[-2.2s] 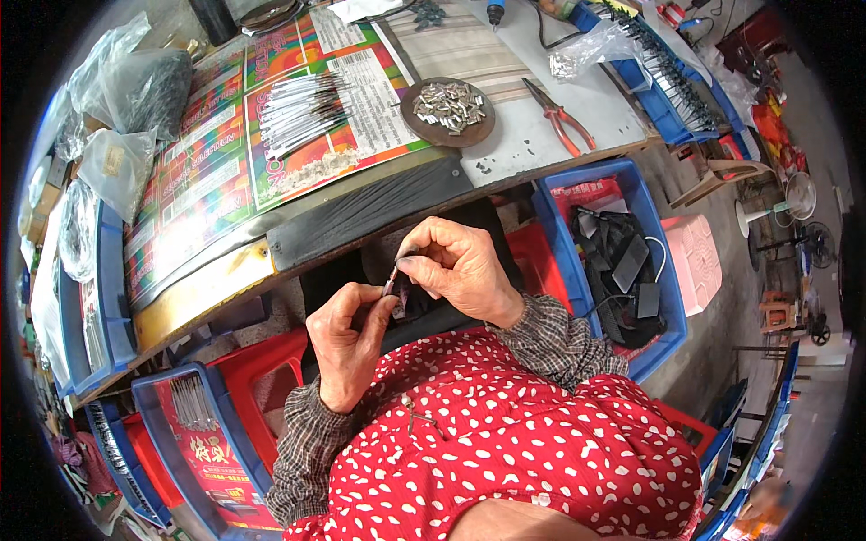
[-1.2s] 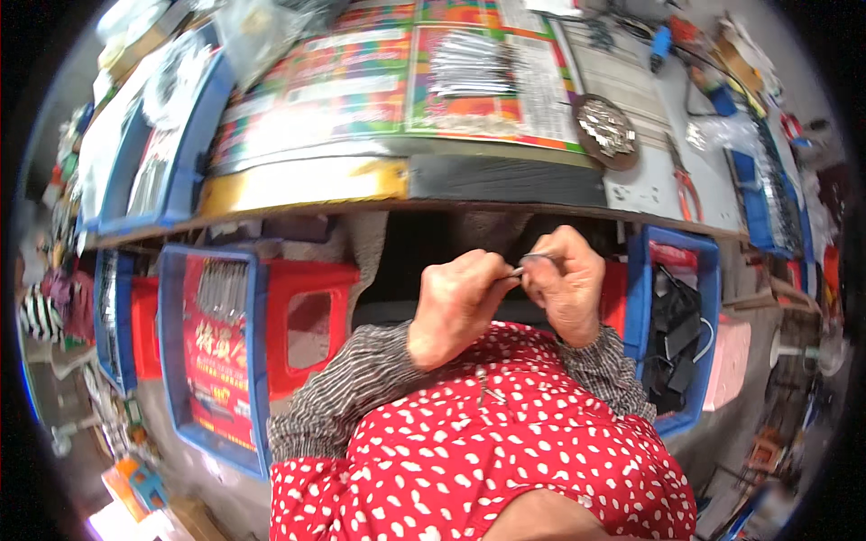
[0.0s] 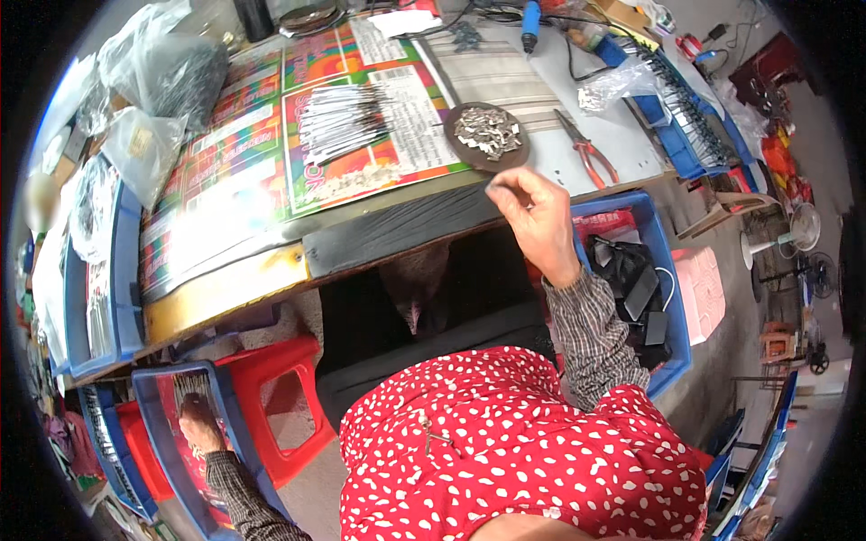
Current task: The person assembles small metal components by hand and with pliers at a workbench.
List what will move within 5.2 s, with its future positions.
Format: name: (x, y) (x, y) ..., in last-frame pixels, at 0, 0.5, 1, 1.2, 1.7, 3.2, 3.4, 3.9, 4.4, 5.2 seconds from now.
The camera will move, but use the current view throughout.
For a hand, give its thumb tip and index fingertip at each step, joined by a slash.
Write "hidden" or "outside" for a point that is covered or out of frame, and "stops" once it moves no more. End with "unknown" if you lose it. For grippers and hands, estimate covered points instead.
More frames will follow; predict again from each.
thin silver metal rod: hidden hidden hidden hidden (357, 154) (437, 285) (439, 288) (443, 304) (437, 301) (430, 294)
tiny metal sleeve: hidden hidden hidden hidden (490, 189) (457, 256) (451, 268) hidden hidden hidden
left hand: (196, 400)/(195, 398) (207, 344)/(205, 338) (317, 187)/(317, 181) (333, 159)/(331, 151) (343, 166)/(340, 157) (428, 305)/(427, 297) (429, 308)/(427, 300) (440, 317)/(433, 312) (434, 315)/(427, 311) (432, 303)/(423, 306)
right hand: (490, 192)/(495, 189) (489, 180)/(497, 150) (494, 178)/(498, 165) (496, 179)/(501, 170) (494, 191)/(500, 180) (466, 250)/(457, 240) (455, 267)/(449, 258) (449, 290)/(458, 288) (440, 286)/(454, 287) (431, 275)/(445, 278)

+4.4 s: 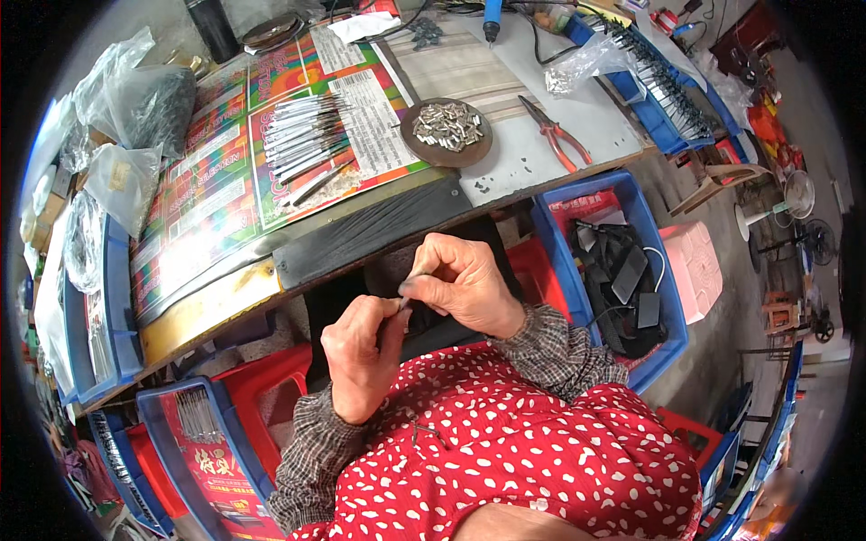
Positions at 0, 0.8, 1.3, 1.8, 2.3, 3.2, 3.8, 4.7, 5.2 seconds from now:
thin silver metal rod: (403, 303) (396, 297) (392, 296) (393, 296) (393, 294) (388, 298) (392, 304) (196, 415) (192, 408)
left hand: (404, 316)/(395, 314) (401, 305)/(391, 309) (396, 302)/(386, 305) (392, 302)/(381, 308) (396, 298)/(384, 303) (389, 310)/(378, 310) (391, 321)/(379, 321) (202, 416)/(199, 416) (194, 414)/(190, 413)
right hand: (402, 289)/(417, 288) (392, 278)/(408, 280) (389, 274)/(405, 278) (388, 276)/(406, 278) (387, 275)/(404, 277) (394, 280)/(396, 272) (400, 282)/(405, 280) (434, 240)/(437, 239) (473, 168)/(477, 159)

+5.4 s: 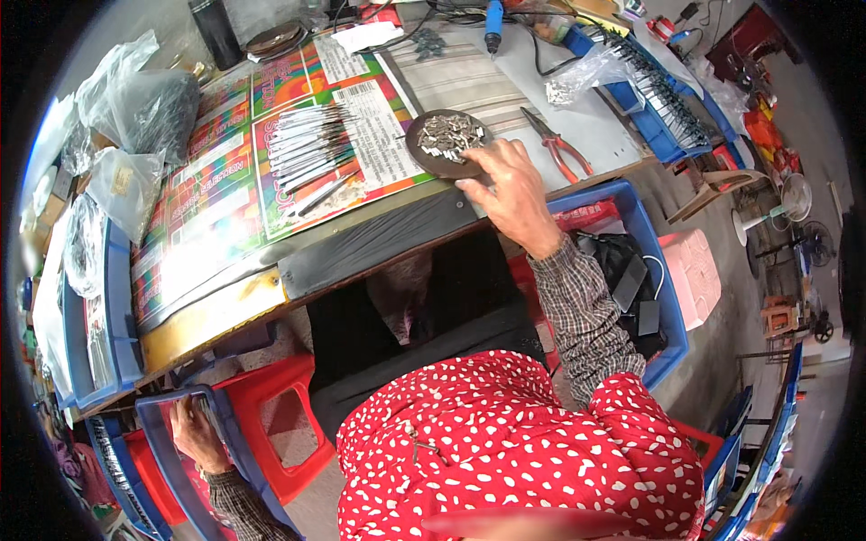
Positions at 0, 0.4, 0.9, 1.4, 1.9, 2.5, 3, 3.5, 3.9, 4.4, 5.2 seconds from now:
thin silver metal rod: hidden hidden hidden (335, 188) (397, 280) (408, 302) (405, 303) (402, 305) (399, 307) stops
tiny metal sleeve: hidden hidden hidden (451, 200) (429, 249) (425, 269) (424, 270) hidden hidden hidden hidden
left hand: (190, 401)/(185, 394) (257, 303)/(255, 293) (319, 202)/(321, 193) (324, 205)/(323, 193) (387, 297)/(386, 284) (398, 318)/(398, 308) (397, 318)/(397, 309) (395, 320)/(394, 311) (391, 321)/(391, 311) (386, 322)/(387, 307) (395, 323)/(391, 321)
right hand: (464, 183)/(472, 154) (453, 182)/(458, 160) (462, 183)/(466, 173) (455, 203)/(457, 191) (435, 253)/(430, 240) (434, 264)/(426, 255) (430, 264)/(423, 258) (426, 281)/(416, 268) (424, 289)/(412, 277) (414, 304)/(403, 295) (401, 301)/(399, 298)

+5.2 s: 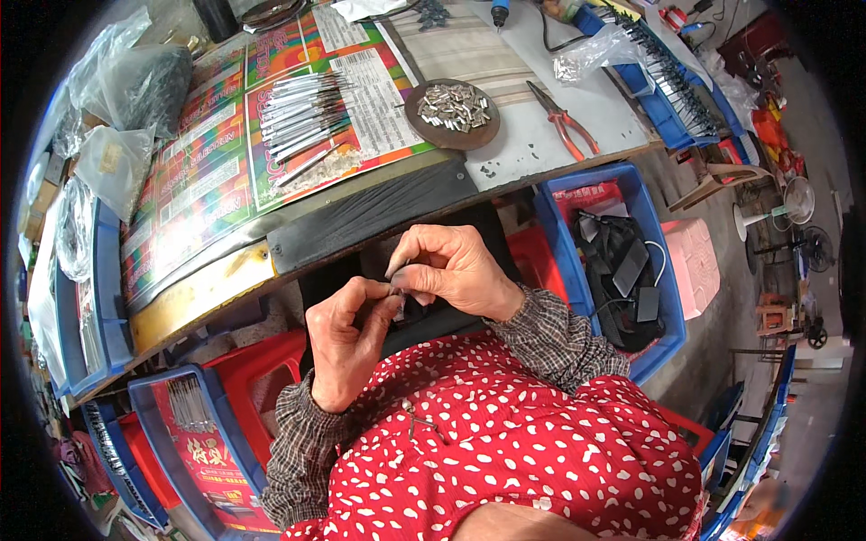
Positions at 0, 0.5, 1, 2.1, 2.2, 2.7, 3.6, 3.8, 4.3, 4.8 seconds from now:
thin silver metal rod: (392, 289) (389, 286) (393, 287) (396, 291) (400, 297) (385, 281) (392, 289) (374, 302) (182, 406) (186, 401)
left hand: (389, 299)/(384, 297) (385, 291)/(376, 296) (390, 291)/(381, 293) (399, 297)/(392, 295) (403, 303)/(394, 306) (384, 292)/(377, 292) (387, 302)/(381, 300) (367, 315)/(360, 312) (188, 401)/(183, 398) (186, 401)/(188, 410)
right hand: (395, 277)/(393, 273) (385, 270)/(393, 272) (390, 269)/(400, 268) (390, 279)/(405, 278) (394, 284)/(409, 282) (392, 267)/(395, 259) (407, 266)/(407, 264) (427, 248)/(426, 246) (429, 236)/(429, 234) (435, 211)/(437, 211)

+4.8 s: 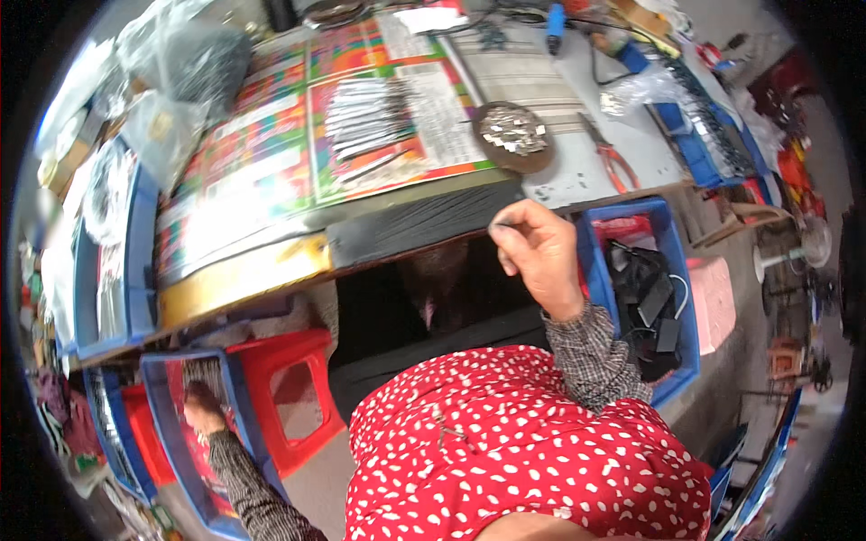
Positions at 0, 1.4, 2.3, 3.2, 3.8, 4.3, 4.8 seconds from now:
thin silver metal rod: (368, 168) (382, 163) (454, 262) (464, 291) (452, 284) (457, 298) (457, 298)
tiny metal sleeve: hidden hidden (484, 233) (472, 275) hidden hidden hidden
left hand: (197, 382)/(198, 391) (361, 171)/(361, 167) (440, 280)/(439, 267) (452, 304)/(451, 296) (439, 293)/(441, 289) (448, 309)/(443, 304) (447, 307)/(443, 301)
right hand: (492, 227)/(494, 228) (524, 177)/(530, 165) (498, 229)/(491, 224) (473, 276)/(470, 267) (448, 268)/(467, 273) (455, 279)/(464, 283) (456, 281)/(468, 283)

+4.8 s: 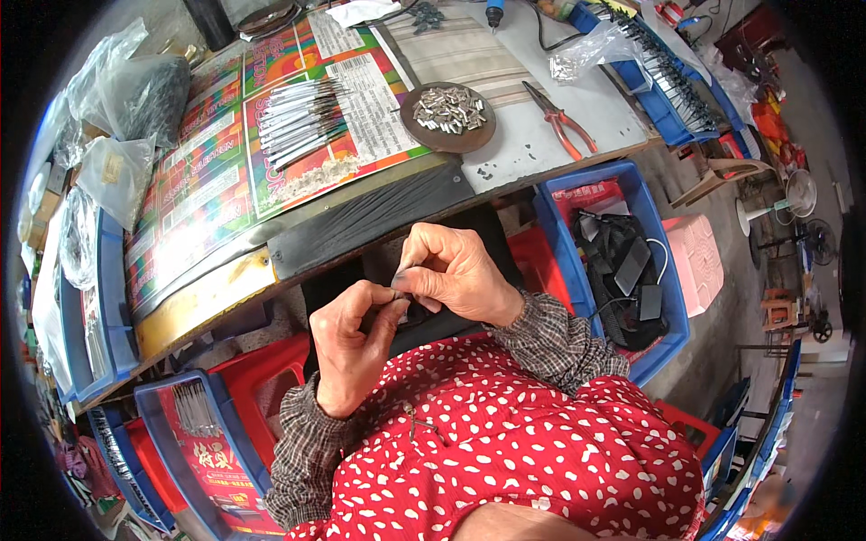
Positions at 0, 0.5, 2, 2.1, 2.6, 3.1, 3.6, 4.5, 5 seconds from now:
red-handled needle-nose pliers: (558, 118) (558, 118) (558, 118) (558, 118) (558, 118) (561, 117) (564, 127) (444, 285) (435, 288)
thin silver metal rod: (399, 295) (398, 296) (395, 286) (394, 286) (397, 284) (377, 287) (383, 281) (379, 296) (376, 288)
left hand: (396, 304)/(389, 299) (398, 303)/(388, 304) (395, 300)/(386, 300) (395, 300)/(386, 300) (393, 300)/(385, 297) (377, 298)/(375, 301) (384, 294)/(379, 293) (383, 310)/(380, 305) (381, 300)/(370, 305)
right hand: (395, 278)/(409, 277) (392, 279)/(406, 280) (402, 261)/(404, 262) (401, 261)/(404, 263) (408, 256)/(411, 255) (541, 141)/(553, 124) (555, 136)/(574, 115) (465, 319)/(468, 294) (452, 314)/(461, 301)

